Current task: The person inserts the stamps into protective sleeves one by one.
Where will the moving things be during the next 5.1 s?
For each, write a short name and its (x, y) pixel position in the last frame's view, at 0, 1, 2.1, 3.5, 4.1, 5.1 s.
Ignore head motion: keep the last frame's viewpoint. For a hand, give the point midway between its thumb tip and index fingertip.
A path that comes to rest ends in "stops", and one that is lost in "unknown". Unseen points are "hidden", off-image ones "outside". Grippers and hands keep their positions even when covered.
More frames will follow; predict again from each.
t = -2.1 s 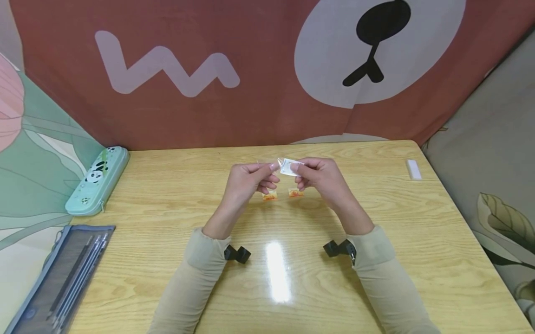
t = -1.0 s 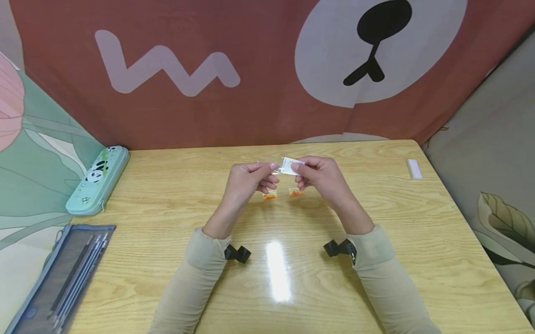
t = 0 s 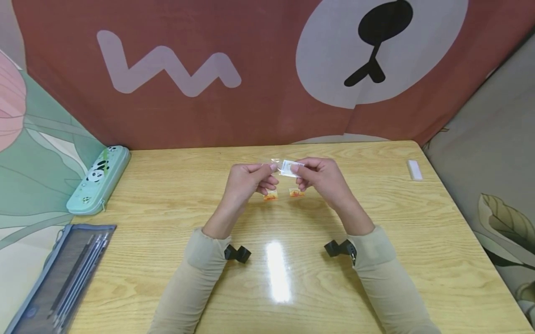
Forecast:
clear plastic stamp sleeve: (272, 166) (281, 167) (281, 165) (284, 165) (283, 167) (286, 170)
right hand: (293, 167) (298, 164) (303, 161) (301, 162) (297, 165) (296, 167)

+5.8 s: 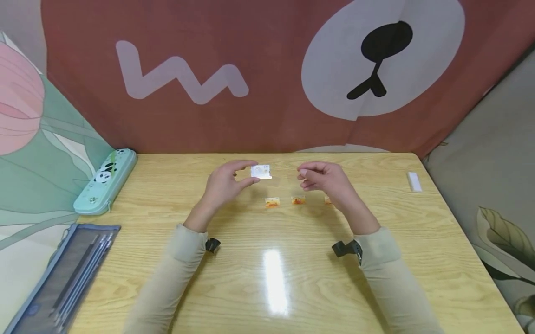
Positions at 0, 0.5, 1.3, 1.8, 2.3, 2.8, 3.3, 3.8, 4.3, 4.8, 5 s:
white postage stamp: (261, 172) (241, 172) (242, 180) stops
clear plastic stamp sleeve: (261, 172) (241, 172) (242, 180) stops
orange and yellow stamp: (273, 202) (273, 202) (273, 202) (273, 202) (273, 202) (273, 202) (273, 205) (274, 205) (294, 180) (300, 168) (302, 168)
clear plastic stamp sleeve: hidden (270, 180) (270, 180) (270, 180) hidden hidden hidden (272, 182) (275, 177) (275, 169) (275, 172)
left hand: (261, 172) (242, 172) (243, 179) (251, 176) (267, 172) (277, 177) (276, 180) (273, 185) (276, 181) (277, 170) (278, 171)
right hand: (301, 170) (295, 179) (285, 185) (283, 192) (282, 197) (279, 204) (279, 205) (280, 206) (298, 182) (304, 168) (306, 171)

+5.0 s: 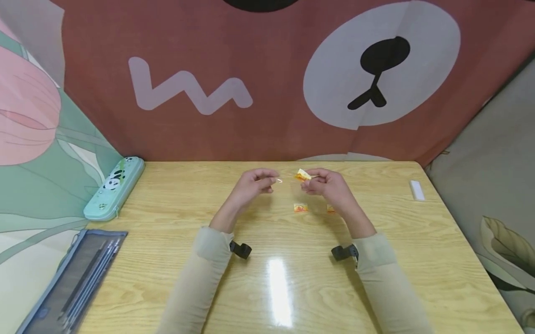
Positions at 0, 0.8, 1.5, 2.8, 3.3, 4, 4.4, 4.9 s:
orange and yellow stamp: (303, 175) (301, 185) (299, 185) (295, 185) (296, 184) (295, 185) (294, 186) (292, 191)
right hand: (308, 178) (304, 188) (304, 184) (301, 184) (301, 184) (301, 184) (299, 186) (297, 191)

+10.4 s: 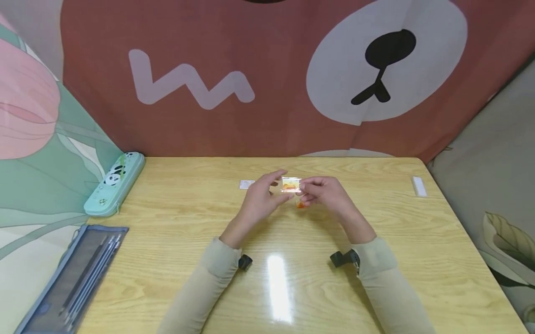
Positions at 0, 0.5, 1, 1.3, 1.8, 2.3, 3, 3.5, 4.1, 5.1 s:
orange and yellow stamp: (291, 185) (285, 181) (277, 177) (274, 177) (273, 181) (275, 182) hidden hidden hidden hidden
clear plastic stamp sleeve: (290, 185) (284, 181) (275, 177) (273, 177) (272, 181) (275, 182) hidden hidden hidden hidden
orange and yellow stamp: (303, 204) (303, 204) (303, 204) (303, 204) (303, 204) (303, 204) (305, 206) (303, 205) (307, 199) (313, 181)
left hand: (292, 183) (286, 181) (278, 177) (276, 177) (274, 181) (280, 179) (301, 182) (299, 186) (300, 187) (290, 182)
right hand: (301, 186) (303, 184) (310, 190) (307, 195) (307, 201) (307, 204) (309, 206) (307, 205) (313, 200) (315, 180)

